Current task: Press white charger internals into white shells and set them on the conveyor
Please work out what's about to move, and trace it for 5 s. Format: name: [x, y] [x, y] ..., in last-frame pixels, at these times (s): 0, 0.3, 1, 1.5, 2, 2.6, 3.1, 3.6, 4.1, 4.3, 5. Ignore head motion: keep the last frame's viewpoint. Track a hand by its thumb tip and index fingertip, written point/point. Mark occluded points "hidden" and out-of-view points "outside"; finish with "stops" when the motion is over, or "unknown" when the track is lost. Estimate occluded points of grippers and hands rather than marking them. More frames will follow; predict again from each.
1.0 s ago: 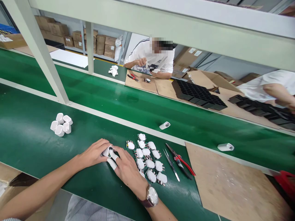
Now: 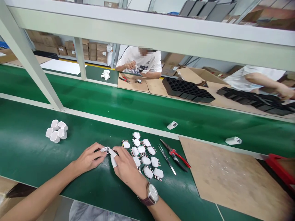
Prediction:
white charger shell: [105, 150] [102, 150] [105, 153] [107, 159] [110, 156] [107, 153] [104, 154] [104, 154] [103, 154] [103, 154] [110, 153]
metal tweezers: [168, 160] [168, 160] [168, 160] [168, 160] [168, 160] [140, 157] [117, 153] [114, 152] [112, 156] [114, 153] [163, 151]
left hand: [104, 155]/[108, 156] [104, 156]/[108, 155] [104, 152]/[104, 152] [105, 151]/[108, 151] [104, 154]/[104, 149] [109, 161]/[109, 147] [109, 161]/[109, 147] [109, 162]/[110, 149] [109, 160]/[109, 146] [108, 161]/[108, 146] [105, 158]/[109, 154]
right hand: [118, 160]/[112, 161] [115, 155]/[107, 152] [117, 159]/[118, 144] [111, 162]/[109, 145] [134, 158]/[133, 145] [144, 162]/[140, 154] [127, 161]/[117, 157] [125, 159]/[115, 157] [118, 159]/[115, 168] [124, 158]/[118, 161] [167, 158]/[163, 153]

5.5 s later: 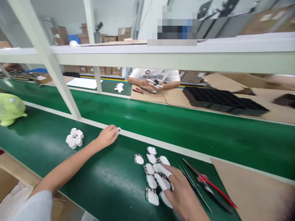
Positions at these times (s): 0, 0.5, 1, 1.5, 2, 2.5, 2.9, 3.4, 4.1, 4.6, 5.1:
white charger shell: [118, 130] [195, 150] stops
white charger shell: [79, 141] [90, 147] [105, 155] [112, 163] [111, 165] [110, 165] [110, 165] [108, 162] [118, 164] [120, 124] [117, 123]
white charger shell: [80, 133] [80, 133] [80, 133] [80, 133] [80, 133] [80, 133] [80, 133] [80, 133] [80, 133] [80, 133] [93, 141]
white charger internals: [139, 159] [127, 160] [124, 162] [122, 165] [120, 168] [116, 168] [117, 168] hidden hidden hidden hidden
white charger internals: [152, 150] [152, 150] [152, 150] [152, 150] [152, 150] [152, 150] [152, 150] [152, 150] [152, 150] [152, 150] [131, 153]
left hand: [116, 134]/[118, 134] [92, 135]/[90, 130] [106, 159]/[107, 159] [118, 172]/[119, 157] [119, 176]/[119, 161] [120, 175]/[120, 159] [119, 175]/[121, 162] [115, 171]/[115, 164] [114, 168]/[115, 170] [115, 127]/[115, 128] [92, 130]/[90, 125]
right hand: [168, 182]/[157, 171] [134, 166]/[129, 162] [129, 166]/[127, 159] [128, 172]/[122, 161] [125, 174]/[121, 163] [123, 174]/[116, 164] [122, 175]/[116, 169] [119, 173]/[115, 164] [137, 174]/[134, 161] [167, 165]/[160, 155] [137, 155]/[132, 152]

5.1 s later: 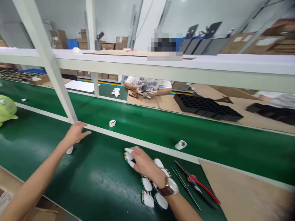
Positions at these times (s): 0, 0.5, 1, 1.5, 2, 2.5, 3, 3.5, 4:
white charger shell: [89, 144] [107, 155] [110, 165] [110, 168] [109, 169] [108, 168] [108, 166] [111, 164] [117, 137]
white charger internals: [128, 156] [125, 158] [118, 165] [117, 172] [114, 171] [114, 171] hidden hidden hidden
left hand: [90, 133]/[88, 128] [105, 157]/[106, 158] [113, 173]/[115, 157] [116, 173]/[114, 165] [114, 170]/[114, 164] [116, 174]/[115, 166] [110, 173]/[110, 167] [109, 171]/[111, 171] [113, 140]/[113, 142]
right hand: [133, 158]/[128, 155] [128, 164]/[125, 163] [122, 172]/[120, 160] [121, 177]/[118, 166] [120, 179]/[115, 168] [116, 178]/[112, 166] [114, 175]/[109, 169] [122, 172]/[119, 160] [170, 182]/[161, 166]

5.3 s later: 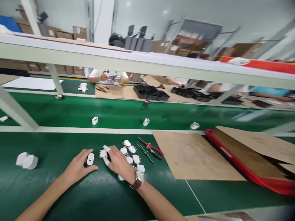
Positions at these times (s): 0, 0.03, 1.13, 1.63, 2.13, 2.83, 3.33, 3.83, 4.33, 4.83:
white charger shell: [90, 159] [88, 160] [84, 164] [86, 163] [89, 161] [100, 146] [128, 156] [126, 157] [104, 123] [98, 123]
white charger internals: [103, 153] [103, 154] [92, 163] hidden hidden hidden hidden hidden hidden hidden
white charger internals: [4, 118] [4, 118] [4, 118] [4, 118] [4, 118] [4, 118] [4, 118] [4, 118] [4, 118] [74, 121]
left hand: [94, 166]/[93, 151] [94, 168]/[93, 150] [91, 169]/[93, 152] [91, 170]/[93, 156] [91, 167]/[95, 168] [92, 146]/[89, 146] [107, 161]/[107, 163] [106, 160]/[105, 163] [98, 128]/[95, 130] [79, 120]/[78, 117]
right hand: [106, 157]/[103, 153] [106, 157]/[103, 152] [98, 168]/[92, 164] [99, 170]/[90, 167] [106, 162]/[102, 154] [135, 166]/[131, 163] [115, 174]/[117, 153] [114, 171]/[113, 158] [129, 162]/[126, 150] [137, 153]/[130, 142]

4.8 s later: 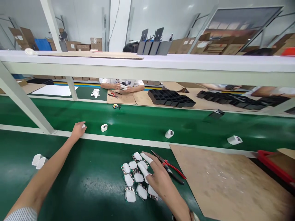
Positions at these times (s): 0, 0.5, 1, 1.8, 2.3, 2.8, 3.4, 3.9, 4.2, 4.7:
white charger shell: [42, 163] [42, 163] [67, 164] [90, 167] [88, 173] [89, 175] [87, 176] [86, 176] [86, 175] [88, 174]
white charger internals: [84, 126] [100, 166] [104, 168] [103, 168] [95, 172] [95, 176] [93, 176] [95, 176] hidden hidden
left hand: [89, 125]/[88, 122] [67, 163]/[65, 154] [69, 168]/[65, 171] [95, 179]/[94, 158] [96, 180]/[95, 159] [96, 183]/[98, 169] [96, 182]/[99, 166] [96, 181]/[100, 169] [95, 180]/[101, 171] [94, 177]/[99, 166]
right hand: [149, 169]/[141, 155] [106, 176]/[105, 174] [112, 177]/[106, 172] [107, 174]/[103, 164] [100, 176]/[96, 166] [100, 181]/[95, 170] [100, 182]/[93, 168] [101, 181]/[93, 173] [98, 182]/[94, 178] [101, 177]/[96, 168]

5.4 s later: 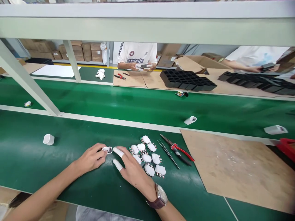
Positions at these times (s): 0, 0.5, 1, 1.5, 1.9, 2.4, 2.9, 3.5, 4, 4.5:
white charger shell: [107, 150] [101, 150] [97, 155] [102, 176] [114, 146] [93, 113] stops
white charger shell: [49, 139] [49, 139] [49, 139] [49, 139] [49, 139] [49, 139] [80, 144] [101, 149] [99, 151] [101, 152]
white charger internals: [146, 139] [146, 139] [146, 139] [146, 139] [146, 139] [146, 139] [112, 148] [110, 150] [105, 151] [104, 151]
left hand: [105, 154]/[107, 156] [104, 156]/[108, 155] [107, 154]/[106, 152] [108, 155]/[108, 156] [108, 139]/[106, 140] [91, 118]/[90, 112] [83, 147]/[85, 135] [103, 155]/[104, 138] stops
right hand: [118, 160]/[113, 148] [111, 155]/[104, 152] [113, 159]/[113, 142] [109, 164]/[108, 147] [124, 160]/[126, 141] [150, 139]/[148, 141] [113, 152]/[113, 152] [115, 152]/[110, 148] [114, 154]/[107, 154] [109, 155]/[104, 149]

